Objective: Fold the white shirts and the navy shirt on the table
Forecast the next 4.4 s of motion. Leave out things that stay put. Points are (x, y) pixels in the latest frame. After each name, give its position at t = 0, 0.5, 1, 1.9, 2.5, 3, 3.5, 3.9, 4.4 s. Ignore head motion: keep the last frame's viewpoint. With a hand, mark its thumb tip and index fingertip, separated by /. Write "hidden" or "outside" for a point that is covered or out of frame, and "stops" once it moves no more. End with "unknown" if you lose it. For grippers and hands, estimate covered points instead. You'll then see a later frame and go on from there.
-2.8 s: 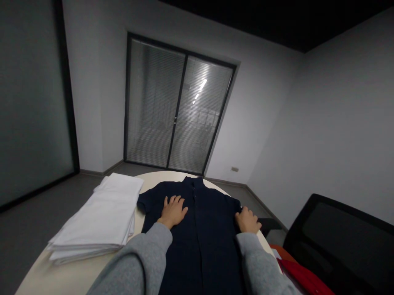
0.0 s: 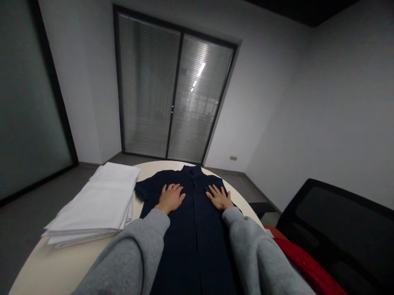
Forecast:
left hand: (183, 194)/(183, 188) (172, 188)/(166, 183) (164, 184)/(162, 180) (187, 164)/(190, 165) (170, 189)/(170, 184) (182, 176)/(184, 178) (165, 187)/(164, 179) (180, 190)/(179, 182) (180, 188)/(174, 183)

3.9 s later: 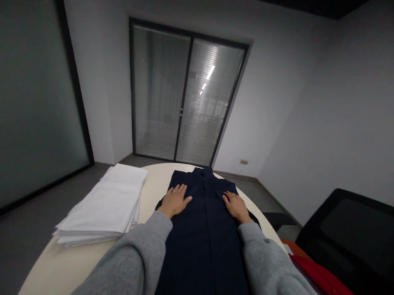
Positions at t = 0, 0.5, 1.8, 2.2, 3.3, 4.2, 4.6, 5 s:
left hand: (188, 194)/(186, 185) (187, 192)/(181, 186) (187, 191)/(182, 185) (186, 191)/(182, 185) (187, 192)/(183, 186) (186, 192)/(183, 187) (192, 194)/(191, 191) (201, 210)/(200, 202)

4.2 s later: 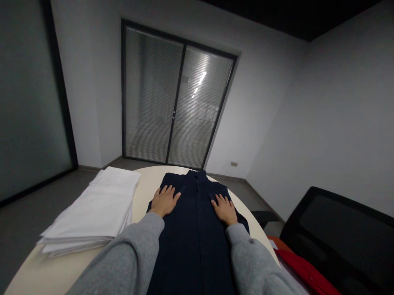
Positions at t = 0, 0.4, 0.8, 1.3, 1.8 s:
left hand: (179, 194)/(176, 189) (185, 196)/(184, 193) (193, 211)/(193, 204) stops

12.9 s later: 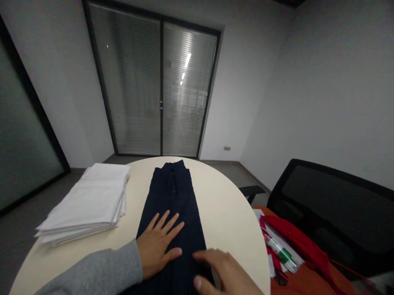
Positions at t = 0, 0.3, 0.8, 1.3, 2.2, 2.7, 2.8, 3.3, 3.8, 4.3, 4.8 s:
navy button-up shirt: (173, 223) (173, 223) (177, 194) (177, 196) (178, 202) (177, 204) (178, 204) (178, 204) (178, 200) (179, 212) (171, 240)
left hand: (182, 253)/(185, 226) (180, 177)/(180, 175) (164, 166)/(163, 161) (164, 167)/(166, 165) (160, 167)/(162, 170) (166, 170)/(165, 167) (165, 170)/(164, 167) (163, 168)/(155, 166) (167, 164)/(163, 163) (164, 177)/(168, 173) (155, 195)/(161, 188)
right hand: (197, 281)/(191, 256) (188, 180)/(187, 176) (185, 166)/(186, 162) (186, 168)/(184, 167) (188, 173)/(183, 173) (172, 172)/(171, 165) (175, 172)/(174, 167) (179, 174)/(182, 171) (186, 165)/(185, 162) (190, 180)/(188, 176) (196, 194)/(190, 192)

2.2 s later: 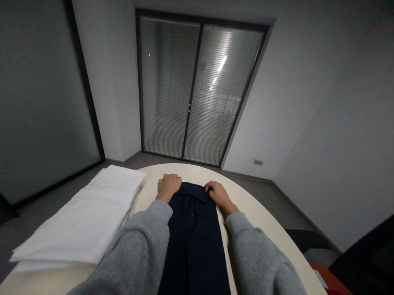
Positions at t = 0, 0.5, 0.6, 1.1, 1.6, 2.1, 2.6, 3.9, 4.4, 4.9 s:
navy button-up shirt: (195, 242) (194, 243) (195, 243) (194, 241) (195, 238) (196, 267) outside hidden outside outside
left hand: (178, 179)/(179, 183) (185, 183)/(184, 178) (184, 183)/(183, 179) (182, 181)/(172, 175) (187, 176)/(183, 175) (180, 198)/(187, 193) (162, 244)/(174, 232) unknown
right hand: (212, 193)/(205, 192) (192, 188)/(191, 178) (195, 189)/(195, 182) (200, 193)/(204, 188) (211, 183)/(210, 179) (215, 207)/(212, 202) (229, 252)/(220, 246) unknown

